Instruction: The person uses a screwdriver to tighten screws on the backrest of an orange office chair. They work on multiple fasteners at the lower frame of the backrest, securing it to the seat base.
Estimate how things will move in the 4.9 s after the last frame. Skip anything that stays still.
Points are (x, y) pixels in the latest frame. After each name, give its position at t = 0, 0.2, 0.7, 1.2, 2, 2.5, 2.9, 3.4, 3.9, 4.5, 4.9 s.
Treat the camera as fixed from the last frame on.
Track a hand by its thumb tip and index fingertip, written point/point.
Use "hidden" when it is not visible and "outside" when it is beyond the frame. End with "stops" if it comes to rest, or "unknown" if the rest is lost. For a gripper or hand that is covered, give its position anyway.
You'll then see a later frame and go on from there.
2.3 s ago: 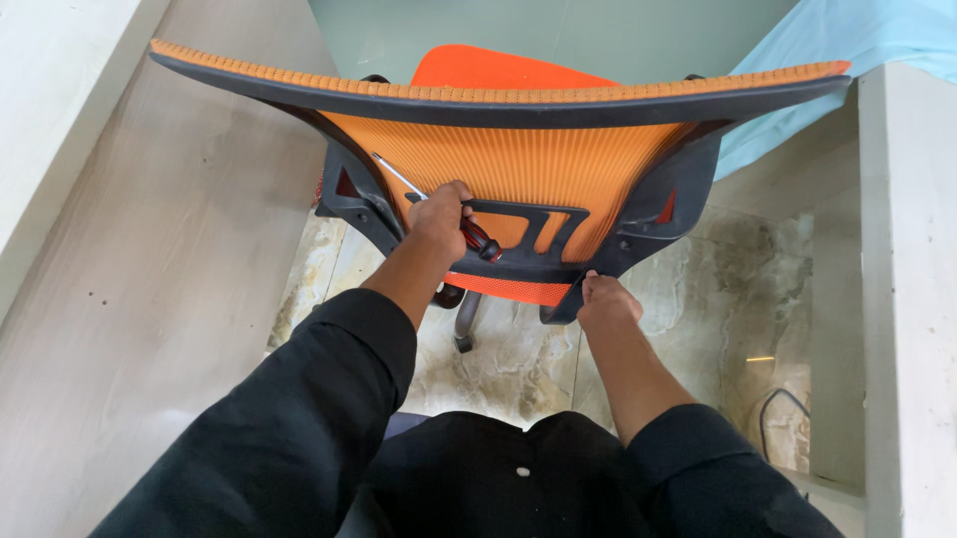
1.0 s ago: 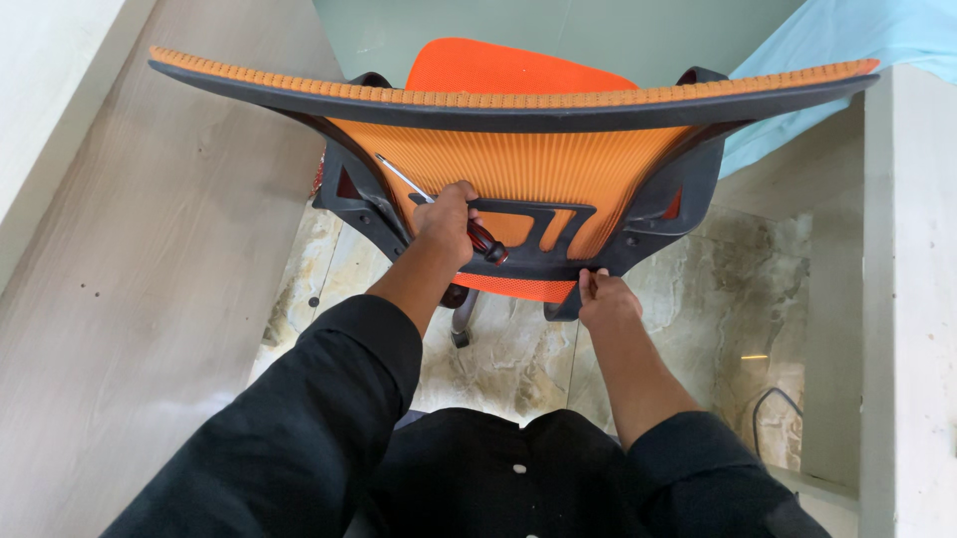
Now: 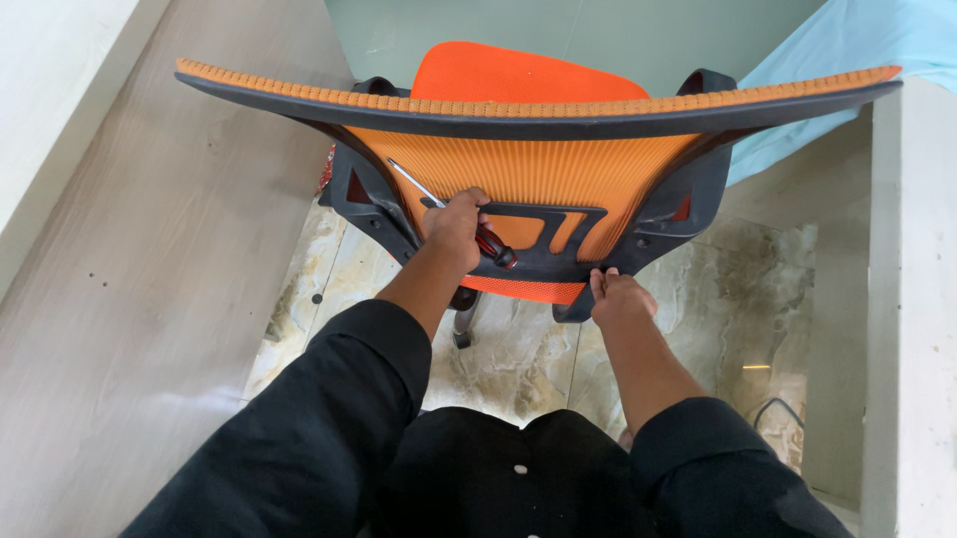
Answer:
right hand: (626, 276)/(609, 275) (624, 272)/(605, 275) (620, 274)/(614, 271) (624, 272)/(610, 270) (626, 270)/(613, 268) (610, 276)/(622, 283) (597, 275)/(610, 270) (605, 268)/(622, 281) (619, 266)/(614, 276) (623, 265)/(620, 276) (606, 271)/(618, 278)

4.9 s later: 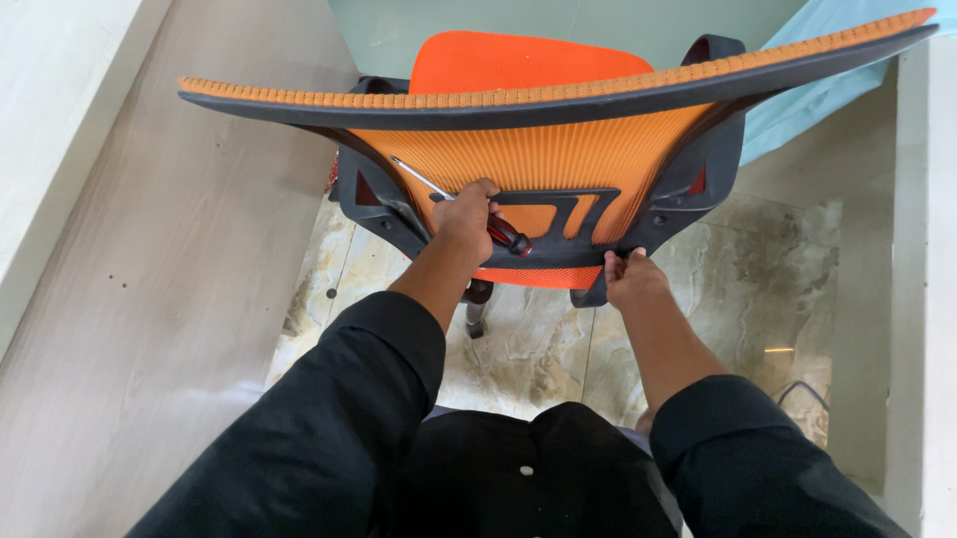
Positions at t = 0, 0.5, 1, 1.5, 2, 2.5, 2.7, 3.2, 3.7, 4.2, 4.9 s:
right hand: (616, 257)/(629, 264) (616, 262)/(628, 269) (640, 253)/(629, 253) (635, 247)/(624, 252) (644, 254)/(628, 252) (617, 255)/(637, 266) (618, 253)/(634, 263) (615, 267)/(625, 274) (612, 256)/(631, 260) (645, 243)/(630, 248) (640, 251)/(623, 258)

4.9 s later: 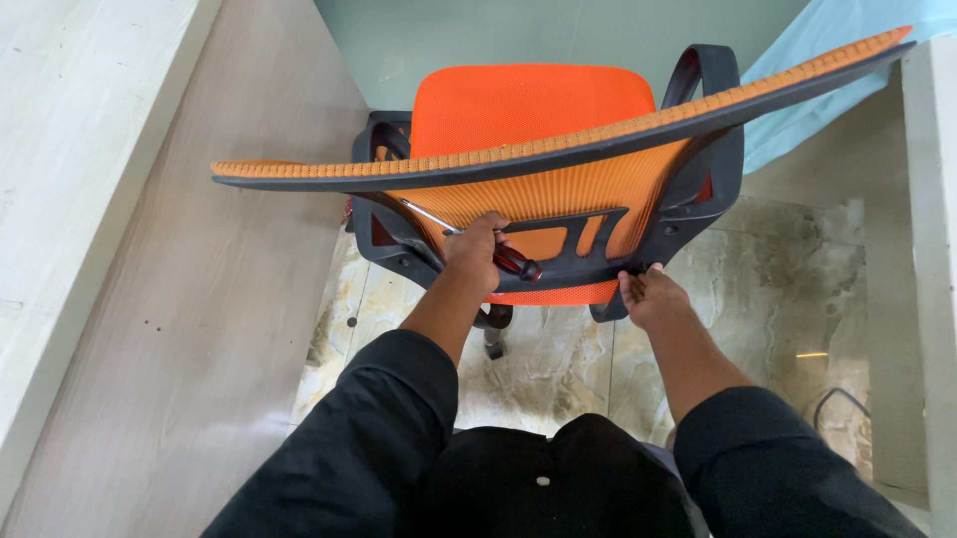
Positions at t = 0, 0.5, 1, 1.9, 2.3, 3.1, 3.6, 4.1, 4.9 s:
orange mesh office chair: (544, 200) (540, 199) (531, 192) (509, 166) (536, 124) (616, 67) (613, 85) (592, 90) (615, 64)
screwdriver with red and black handle: (478, 244) (474, 243) (471, 244) (444, 218) (470, 154) (568, 134) (562, 167) (509, 212) (535, 206)
left hand: (501, 218)/(495, 224) (498, 216)/(490, 220) (496, 211)/(489, 220) (466, 182)/(455, 194) (493, 105)/(477, 125) (605, 126)/(578, 83) (587, 165)/(568, 130) (528, 198)/(501, 198) (578, 238)/(532, 199)
right hand: (655, 267)/(638, 274) (641, 279)/(640, 283) (653, 285)/(659, 289) (560, 322)/(579, 327) (577, 320)/(598, 325) (632, 270)/(656, 292) (683, 275)/(698, 293) (683, 282)/(699, 295) (703, 254)/(715, 265)

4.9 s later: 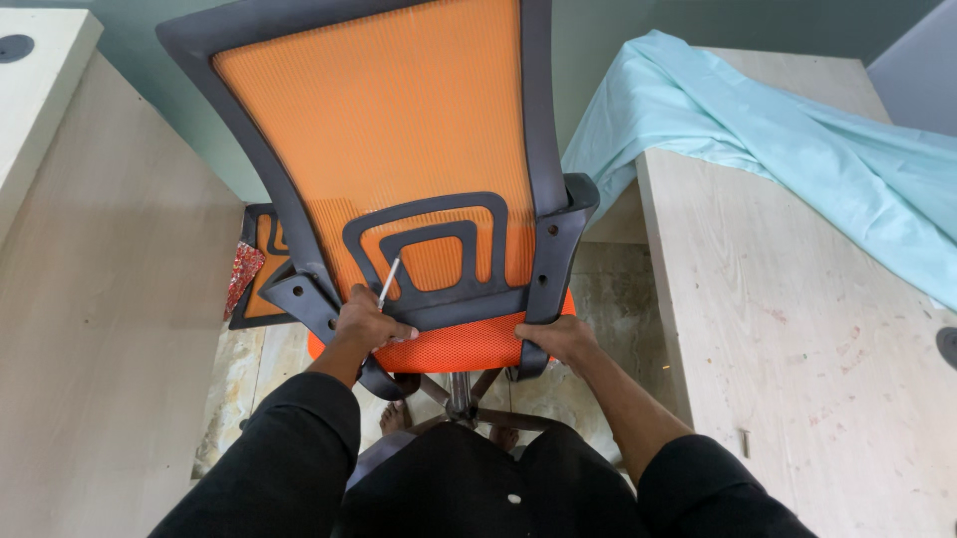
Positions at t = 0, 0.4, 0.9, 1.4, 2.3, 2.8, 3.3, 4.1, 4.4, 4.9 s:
screwdriver with red and black handle: (377, 311) (400, 304) (402, 303) (410, 266) (439, 289) stops
left hand: (416, 334)/(376, 303) (429, 331)/(425, 285) (422, 314)/(424, 276) (439, 268)/(423, 237) (477, 310)/(456, 275) (479, 307)/(456, 273) stops
right hand: (518, 333)/(535, 336) (516, 329)/(539, 329) (515, 315)/(534, 314) (521, 320)/(539, 317) (573, 306)/(573, 302) (553, 277)/(555, 264) (553, 276)/(548, 269) (557, 285)/(553, 281) (555, 277)/(545, 266) (544, 265)/(551, 259)

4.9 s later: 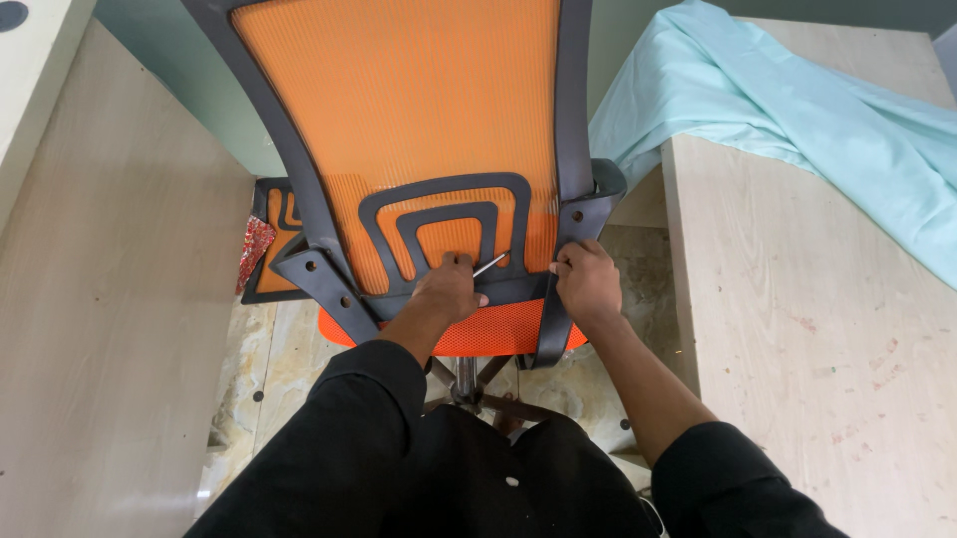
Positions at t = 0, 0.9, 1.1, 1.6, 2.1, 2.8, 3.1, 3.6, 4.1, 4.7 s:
left hand: (487, 302)/(464, 268) (488, 293)/(464, 258) (489, 293)/(463, 259) (489, 308)/(460, 268) (490, 311)/(461, 272) (491, 310)/(462, 273) (491, 305)/(463, 271) (493, 306)/(464, 269) (495, 308)/(466, 271) (483, 326)/(469, 276)
right hand: (555, 265)/(563, 258) (564, 272)/(558, 266) (567, 269)/(560, 259) (567, 276)/(565, 268) (558, 276)/(561, 269) (579, 280)/(557, 272) (564, 275)/(556, 266) (578, 284)/(563, 277) (563, 274)/(564, 266) (574, 276)/(577, 266)

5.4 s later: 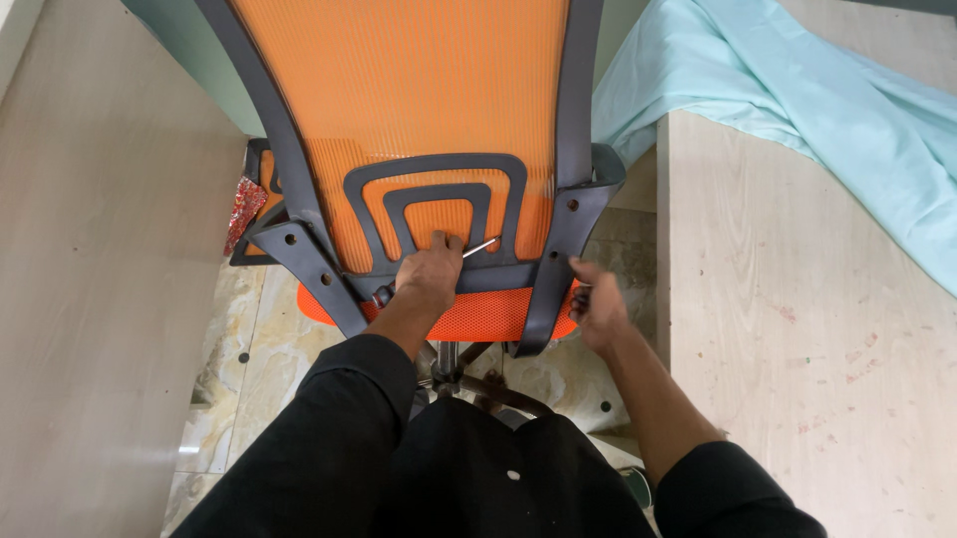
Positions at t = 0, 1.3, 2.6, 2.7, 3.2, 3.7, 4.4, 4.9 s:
orange mesh office chair: (434, 157) (443, 135) (443, 165) stops
screwdriver with red and black handle: (434, 271) (409, 232) (401, 305) (391, 314) stops
left hand: (439, 289)/(446, 245) (422, 272)/(427, 237) (436, 308)/(385, 290) (432, 307)/(379, 304) (415, 299)/(409, 291) (411, 295)/(408, 290) (411, 306)/(408, 295) (412, 306)/(411, 296)
right hand: (569, 269)/(573, 278) (518, 297)/(570, 284) (523, 331)/(574, 312) (523, 332)/(572, 314) (523, 328)/(574, 307) (523, 328)/(567, 316) (561, 294)/(570, 292) (559, 284)/(569, 275)

